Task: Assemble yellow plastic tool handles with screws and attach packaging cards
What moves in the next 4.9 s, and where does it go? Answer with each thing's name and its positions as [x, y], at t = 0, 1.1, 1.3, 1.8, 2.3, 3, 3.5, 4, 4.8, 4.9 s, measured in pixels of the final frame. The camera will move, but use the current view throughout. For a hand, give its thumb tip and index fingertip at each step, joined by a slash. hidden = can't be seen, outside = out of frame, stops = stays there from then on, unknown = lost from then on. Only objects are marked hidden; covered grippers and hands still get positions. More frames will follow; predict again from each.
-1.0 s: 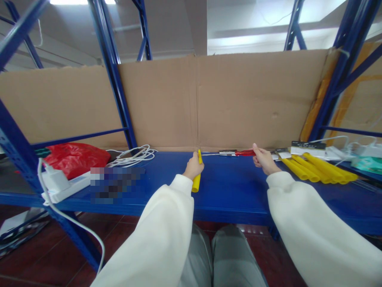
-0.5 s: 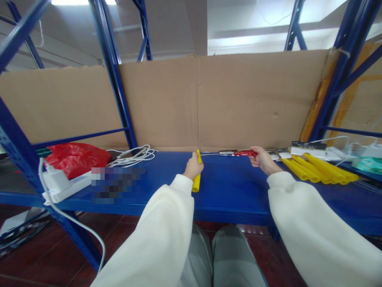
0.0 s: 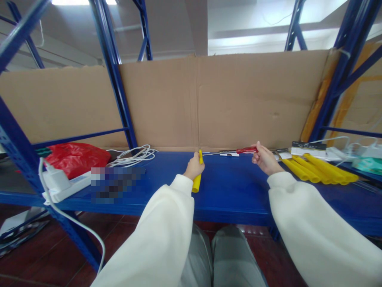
right hand: [255, 138]/[252, 146] [251, 142]/[252, 147] [251, 141]/[250, 148] [252, 140]/[249, 148] [251, 150]/[251, 150] [249, 150]/[248, 147] [246, 145]/[251, 150] [246, 148]/[247, 154] [245, 145]/[249, 154] [243, 148]/[248, 155]

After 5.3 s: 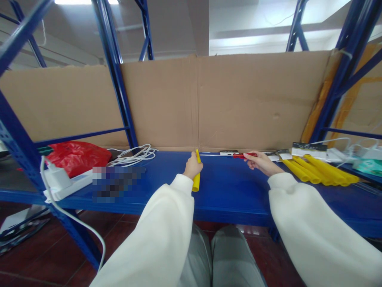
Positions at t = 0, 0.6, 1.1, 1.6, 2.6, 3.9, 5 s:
right hand: [240, 154]/[245, 155] [244, 147]/[248, 158] [242, 151]/[246, 154] [244, 146]/[247, 154] [246, 145]/[250, 152] [244, 148]/[249, 154] [244, 149]/[248, 152]

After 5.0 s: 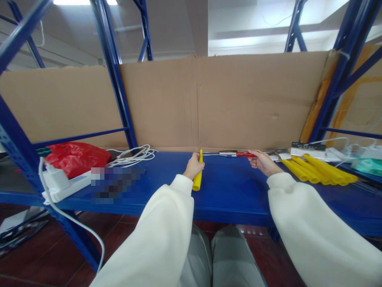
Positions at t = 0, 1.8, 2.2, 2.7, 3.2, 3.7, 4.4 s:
red-handled screwdriver: [238, 155] [243, 164] stops
yellow T-shaped plastic scraper: [199, 171] [202, 170] [204, 168] [205, 169] [204, 169] [203, 168] [191, 155]
black and white packaging card: [228, 153] [228, 153] [228, 153] [227, 153] [230, 147] [222, 147] [212, 157]
left hand: [203, 164]/[201, 156] [203, 173]/[210, 168] [203, 164]/[206, 158] [204, 161]/[204, 155] [201, 160]/[201, 154] [207, 171]/[202, 169] [193, 153]/[195, 152]
right hand: [244, 149]/[247, 152] [253, 157]/[253, 160] [244, 154]/[245, 154] [228, 156]/[234, 153] [232, 148]/[238, 143] [230, 152]/[232, 149] [221, 155]/[222, 154]

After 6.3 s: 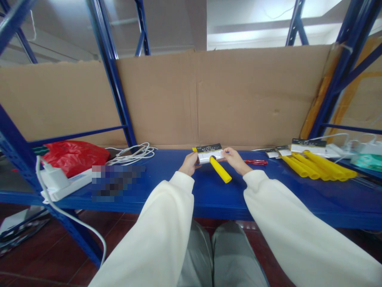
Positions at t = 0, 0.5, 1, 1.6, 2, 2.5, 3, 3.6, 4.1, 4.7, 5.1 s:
yellow T-shaped plastic scraper: [217, 165] [222, 167] [224, 168] [220, 167] [223, 170] [226, 168] [295, 146] [300, 159] [303, 162] stops
black and white packaging card: [210, 153] [212, 151] [210, 153] [208, 157] [207, 155] [212, 151] [288, 131] [294, 147] [289, 149] stops
left hand: [201, 150]/[202, 152] [200, 146]/[206, 152] [207, 154]/[205, 153] [202, 158]/[199, 154] [201, 158]/[196, 151] [201, 151]/[198, 151] [203, 156]/[201, 154] [203, 157]/[201, 155] [203, 164]/[206, 165] [205, 164]/[208, 167] [205, 164]/[208, 167]
right hand: [217, 152]/[223, 152] [219, 149]/[226, 151] [217, 150]/[224, 151] [212, 159]/[220, 157] [212, 168]/[211, 161] [216, 164]/[209, 158] [282, 141]/[280, 139] [293, 156]/[287, 155] [268, 145]/[266, 142] [258, 155]/[256, 155] [259, 156]/[256, 155]

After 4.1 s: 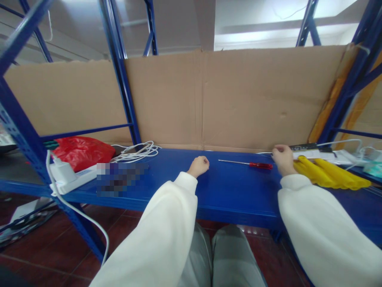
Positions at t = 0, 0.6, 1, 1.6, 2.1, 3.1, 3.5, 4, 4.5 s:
red-handled screwdriver: [248, 164] [248, 164] [248, 164] [248, 164] [249, 163] [259, 163] stops
yellow T-shaped plastic scraper: [311, 167] [311, 167] [311, 167] [311, 167] [311, 167] [311, 167] [310, 168] [293, 155] [224, 155]
black and white packaging card: [300, 151] [300, 151] [300, 151] [300, 151] [300, 151] [300, 151] [293, 154] [278, 145] [211, 148]
left hand: [206, 165]/[209, 166] [208, 164]/[211, 168] [208, 165]/[211, 168] [208, 164]/[211, 168] [208, 165]/[211, 168] [208, 164]/[211, 168] [209, 165]/[211, 168] [208, 164]/[211, 164] [214, 158]/[214, 152]
right hand: [274, 148]/[272, 145] [263, 158]/[261, 157] [264, 159]/[260, 158] [264, 159]/[260, 158] [256, 165]/[255, 164] [263, 158]/[266, 163] [295, 160]/[303, 159] [284, 151]/[286, 147] [218, 153]/[217, 150]

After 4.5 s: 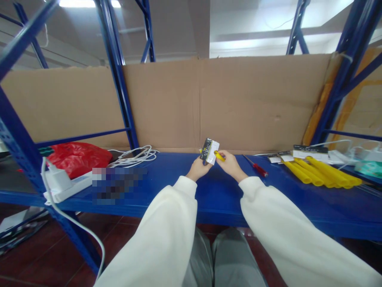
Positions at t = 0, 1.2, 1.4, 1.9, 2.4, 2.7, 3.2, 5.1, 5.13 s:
yellow T-shaped plastic scraper: [222, 158] [225, 167] [225, 167] [223, 168] [220, 167] [214, 162] [209, 159] [198, 160] [198, 160]
black and white packaging card: [209, 151] [217, 156] [217, 157] [216, 160] [216, 160] [216, 156] [214, 153] [210, 160] [210, 160]
left hand: [213, 162]/[212, 155] [213, 168]/[220, 162] [213, 171]/[219, 166] [214, 174]/[218, 168] unknown

